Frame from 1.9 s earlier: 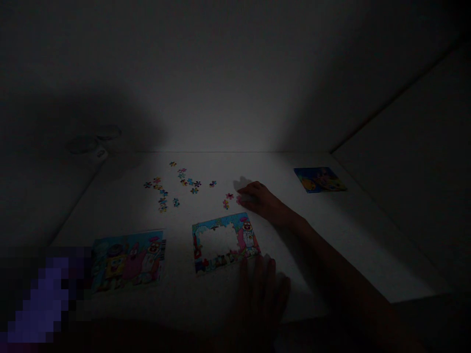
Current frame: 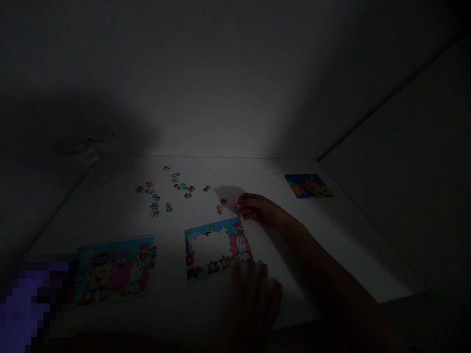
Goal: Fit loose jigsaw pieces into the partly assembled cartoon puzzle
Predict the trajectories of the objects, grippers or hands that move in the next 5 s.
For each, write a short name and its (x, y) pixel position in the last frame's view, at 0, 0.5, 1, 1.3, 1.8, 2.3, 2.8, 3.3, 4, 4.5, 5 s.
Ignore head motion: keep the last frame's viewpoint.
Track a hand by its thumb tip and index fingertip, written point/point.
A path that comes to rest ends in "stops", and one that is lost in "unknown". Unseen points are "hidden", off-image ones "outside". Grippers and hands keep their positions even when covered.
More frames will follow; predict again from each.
pink jigsaw piece: (238, 207) (230, 214) (231, 244) (227, 253) (228, 254) (230, 253) stops
dark pink jigsaw piece: (223, 202) (223, 202) (223, 202) (223, 202) (223, 202) (223, 202) (223, 202) (223, 202) (231, 207) (230, 225) (226, 243)
right hand: (238, 205)/(239, 204) (234, 221)/(229, 212) (230, 247)/(227, 243) (229, 256)/(228, 255) (226, 256)/(227, 256) (227, 255)/(228, 256) (232, 237)/(232, 236) (234, 202)/(229, 199) (232, 208)/(235, 207) (230, 227)/(229, 227) (228, 240)/(223, 243)

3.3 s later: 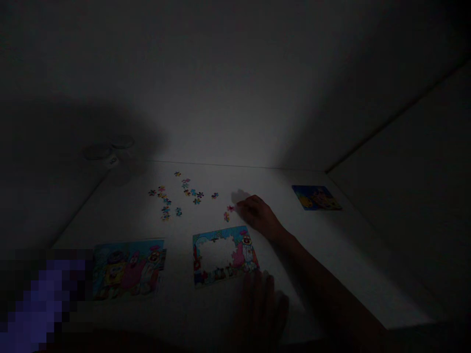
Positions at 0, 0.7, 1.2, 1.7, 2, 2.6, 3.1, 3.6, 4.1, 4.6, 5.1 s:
dark pink jigsaw piece: (230, 209) (239, 215) (238, 233) (234, 251) stops
left hand: (283, 326)/(285, 299) (279, 331)/(287, 301) (280, 328)/(287, 300) (279, 327)/(285, 298) (282, 329)/(286, 300) (279, 329)/(286, 299) (279, 333)/(287, 301) (282, 330)/(286, 300) (283, 331)/(286, 300) (281, 327)/(286, 299) (283, 305)/(283, 299)
right hand: (241, 211)/(236, 207) (239, 216)/(242, 215) (238, 235)/(236, 235) (235, 248)/(230, 251) (235, 249)/(231, 254) (235, 250)/(231, 253) (235, 250)/(234, 254) (235, 250)/(235, 255) (236, 249)/(235, 256) (235, 250)/(233, 251) (238, 223)/(240, 223)

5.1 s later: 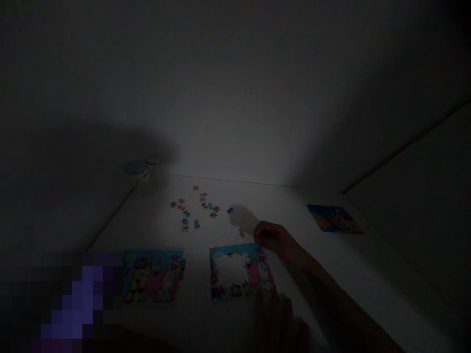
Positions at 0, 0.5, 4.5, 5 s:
pink and blue jigsaw piece: (203, 194) (203, 194) (228, 201) (246, 259)
right hand: (254, 239)/(256, 239) (242, 235)/(240, 230) (228, 206)/(229, 205) (246, 254)/(243, 256)

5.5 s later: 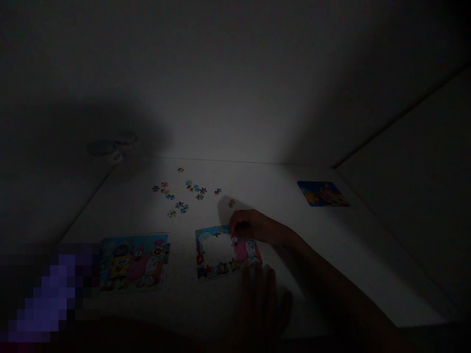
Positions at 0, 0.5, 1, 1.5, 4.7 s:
pink and yellow jigsaw piece: (164, 184) (164, 184) (164, 184) (164, 184) (201, 201)
left hand: (283, 317)/(289, 292) (284, 319)/(290, 293) (283, 313)/(288, 292) (283, 306)/(288, 290) (279, 321)/(287, 298)
right hand: (235, 235)/(232, 236) (233, 235)/(232, 239) (234, 233)/(231, 230) (237, 220)/(238, 219) (204, 206)/(203, 205)

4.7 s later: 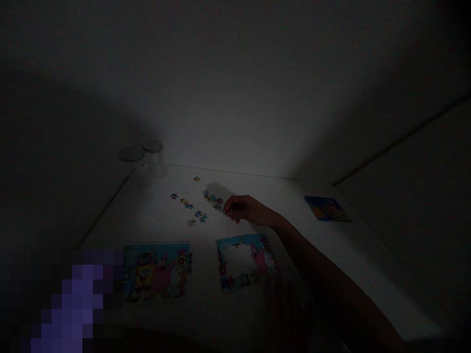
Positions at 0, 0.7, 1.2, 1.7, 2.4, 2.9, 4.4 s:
pink and yellow jigsaw piece: (226, 212) (260, 267) (260, 271) (260, 273) (259, 272) stops
right hand: (229, 217)/(227, 216) (257, 264)/(252, 269) (259, 268)/(253, 273) (258, 271)/(254, 277) (259, 271)/(255, 278) (262, 265)/(252, 274) (260, 270)/(260, 272)

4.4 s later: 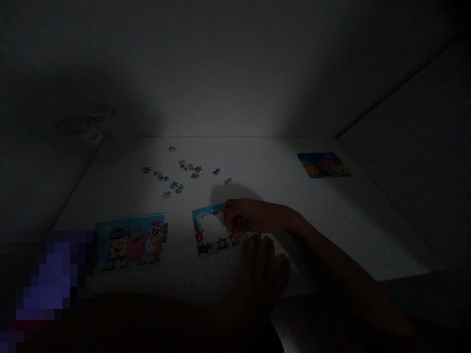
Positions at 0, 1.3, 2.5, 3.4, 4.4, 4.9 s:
orange and pink jigsaw piece: (228, 181) (227, 182) (228, 187) (226, 221) stops
right hand: (235, 232)/(233, 234) (230, 187)/(227, 179) (230, 193)/(228, 189) (228, 222)/(224, 223) stops

